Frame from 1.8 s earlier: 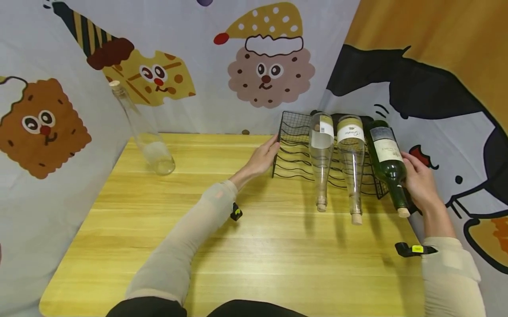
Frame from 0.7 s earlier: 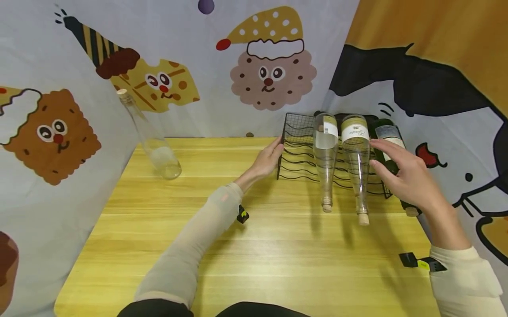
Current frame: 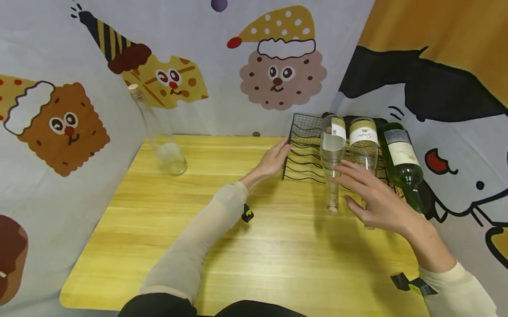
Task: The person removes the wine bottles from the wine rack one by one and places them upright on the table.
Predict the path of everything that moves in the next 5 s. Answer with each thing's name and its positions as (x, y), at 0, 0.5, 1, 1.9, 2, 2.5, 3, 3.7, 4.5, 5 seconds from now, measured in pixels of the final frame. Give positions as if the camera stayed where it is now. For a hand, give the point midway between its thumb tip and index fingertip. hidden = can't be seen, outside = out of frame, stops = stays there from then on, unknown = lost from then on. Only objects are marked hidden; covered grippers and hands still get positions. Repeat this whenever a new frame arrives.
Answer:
right hand: (337, 189) (335, 198) (330, 204) (328, 203) (328, 203) (330, 201) (331, 201) (332, 203) (335, 193) (341, 179)

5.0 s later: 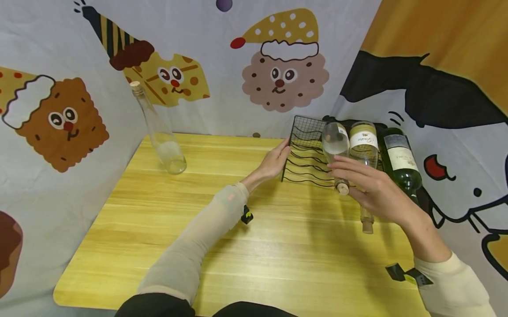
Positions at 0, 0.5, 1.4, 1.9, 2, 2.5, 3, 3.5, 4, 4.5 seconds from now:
clear corked glass bottle with white and gold label: (337, 151) (337, 147) (339, 138) (342, 138) (343, 138) (348, 146) (344, 153) (330, 170) (316, 184) (314, 191)
right hand: (342, 181) (340, 168) (344, 146) (347, 140) (350, 138) (364, 140) (368, 141) (350, 156) (330, 162) (324, 163)

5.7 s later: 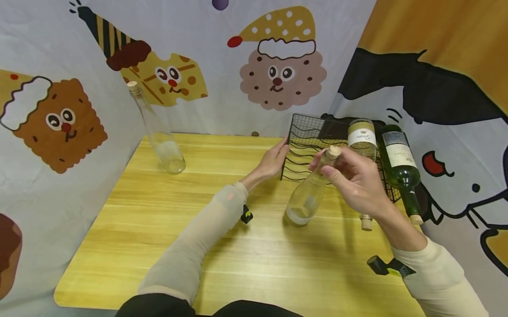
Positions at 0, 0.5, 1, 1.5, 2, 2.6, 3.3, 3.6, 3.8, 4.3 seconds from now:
right hand: (319, 164) (319, 165) (321, 163) (321, 163) (321, 163) (323, 162) (330, 166) (339, 169) (346, 162) (367, 151)

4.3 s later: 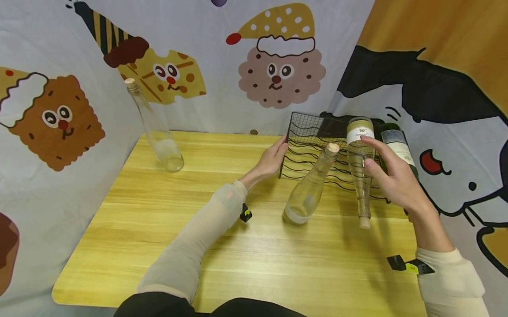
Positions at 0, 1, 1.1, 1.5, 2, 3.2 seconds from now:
right hand: (365, 149) (385, 143) (386, 143) (399, 141) (415, 143) (423, 155)

